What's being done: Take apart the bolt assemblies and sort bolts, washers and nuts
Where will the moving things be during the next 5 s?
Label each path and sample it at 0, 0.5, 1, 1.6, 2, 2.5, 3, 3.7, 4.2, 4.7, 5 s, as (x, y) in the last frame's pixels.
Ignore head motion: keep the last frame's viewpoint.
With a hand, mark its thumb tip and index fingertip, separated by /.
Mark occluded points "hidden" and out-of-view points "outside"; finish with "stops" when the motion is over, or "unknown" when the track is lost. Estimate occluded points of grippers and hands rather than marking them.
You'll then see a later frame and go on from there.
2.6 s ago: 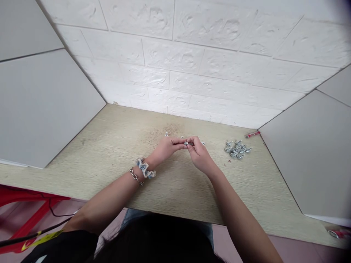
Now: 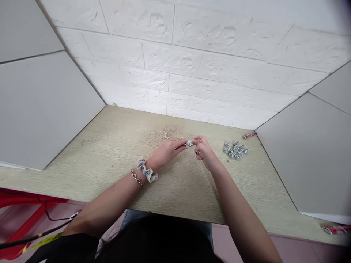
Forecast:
right hand: (193, 146)/(194, 140) (192, 143)/(193, 141) (193, 139)/(191, 146) (193, 137)/(193, 152) (190, 141)/(191, 149) (188, 146)/(193, 136) (192, 138)/(192, 151) (189, 146)/(190, 142) (192, 145)/(196, 139) (189, 142)/(190, 145) (190, 147)/(191, 143)

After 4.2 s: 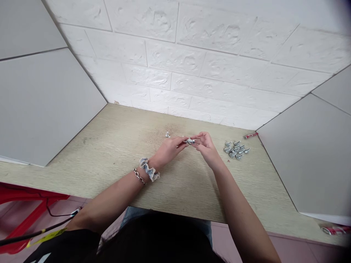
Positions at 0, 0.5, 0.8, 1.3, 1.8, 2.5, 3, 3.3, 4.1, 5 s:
small silver nut: (193, 141) (192, 142) (193, 142) (194, 142) (192, 143) (211, 144) (207, 147) (208, 148) (205, 146) (205, 145)
right hand: (194, 144)/(198, 138) (190, 141)/(191, 144) (191, 146)/(192, 142) (196, 141)/(195, 138) (192, 139)/(192, 148) (213, 146)/(210, 143) (208, 150)/(206, 147) (209, 150)/(207, 149) (206, 148)/(205, 146) (201, 147)/(203, 141)

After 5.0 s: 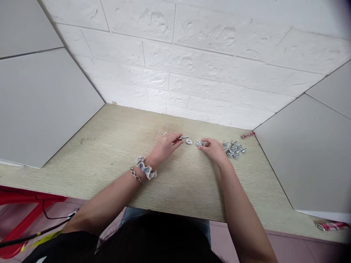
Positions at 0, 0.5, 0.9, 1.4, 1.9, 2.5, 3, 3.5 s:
left hand: (184, 141)/(184, 136) (183, 142)/(183, 136) (184, 142)/(184, 136) (184, 142)/(184, 136) (184, 142)/(184, 137) (185, 146)/(187, 141) (187, 147)/(190, 142) (185, 145)/(187, 143)
right hand: (200, 147)/(201, 141) (200, 146)/(200, 142) (201, 147)/(202, 142) (204, 148)/(203, 146) (204, 147)/(204, 145) (190, 141)/(187, 144) (185, 144)/(181, 144) (192, 141)/(192, 139)

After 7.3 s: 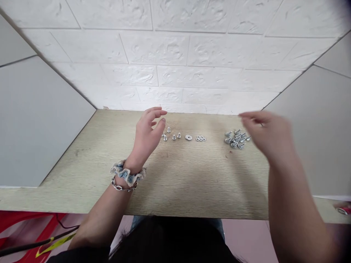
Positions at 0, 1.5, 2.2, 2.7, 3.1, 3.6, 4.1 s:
left hand: (163, 120)/(167, 114) (189, 142)/(192, 136) stops
right hand: (241, 123)/(239, 121) (188, 136)/(187, 143) (189, 136)/(190, 146) (188, 137)/(191, 145) (190, 135)/(190, 146) (192, 132)/(190, 149) (192, 134)/(191, 146)

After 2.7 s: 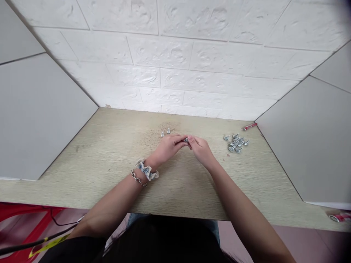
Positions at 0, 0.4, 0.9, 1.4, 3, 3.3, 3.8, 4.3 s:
left hand: (188, 143)/(191, 140) (187, 143)/(191, 138) (187, 143)/(190, 139) (187, 144)/(189, 139) (185, 142)/(186, 136) stops

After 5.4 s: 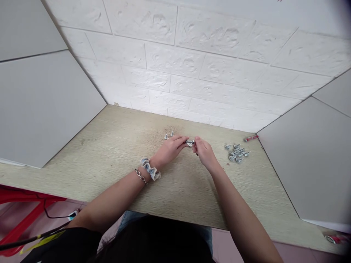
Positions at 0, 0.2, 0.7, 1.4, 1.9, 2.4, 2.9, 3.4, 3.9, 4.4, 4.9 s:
small silver nut: (193, 142) (192, 142) (193, 140) (194, 143) (193, 141) (195, 142) (194, 140) (196, 143) (197, 142) (209, 147) (207, 146)
right hand: (194, 139)/(194, 147) (193, 137)/(194, 150) (192, 143)/(191, 143) (196, 134)/(195, 150) (192, 142)/(191, 143) (192, 145)/(194, 141) (189, 144)/(192, 135) (199, 134)/(197, 154) (197, 140)/(197, 140) (212, 149)/(209, 147) (209, 148)/(206, 146)

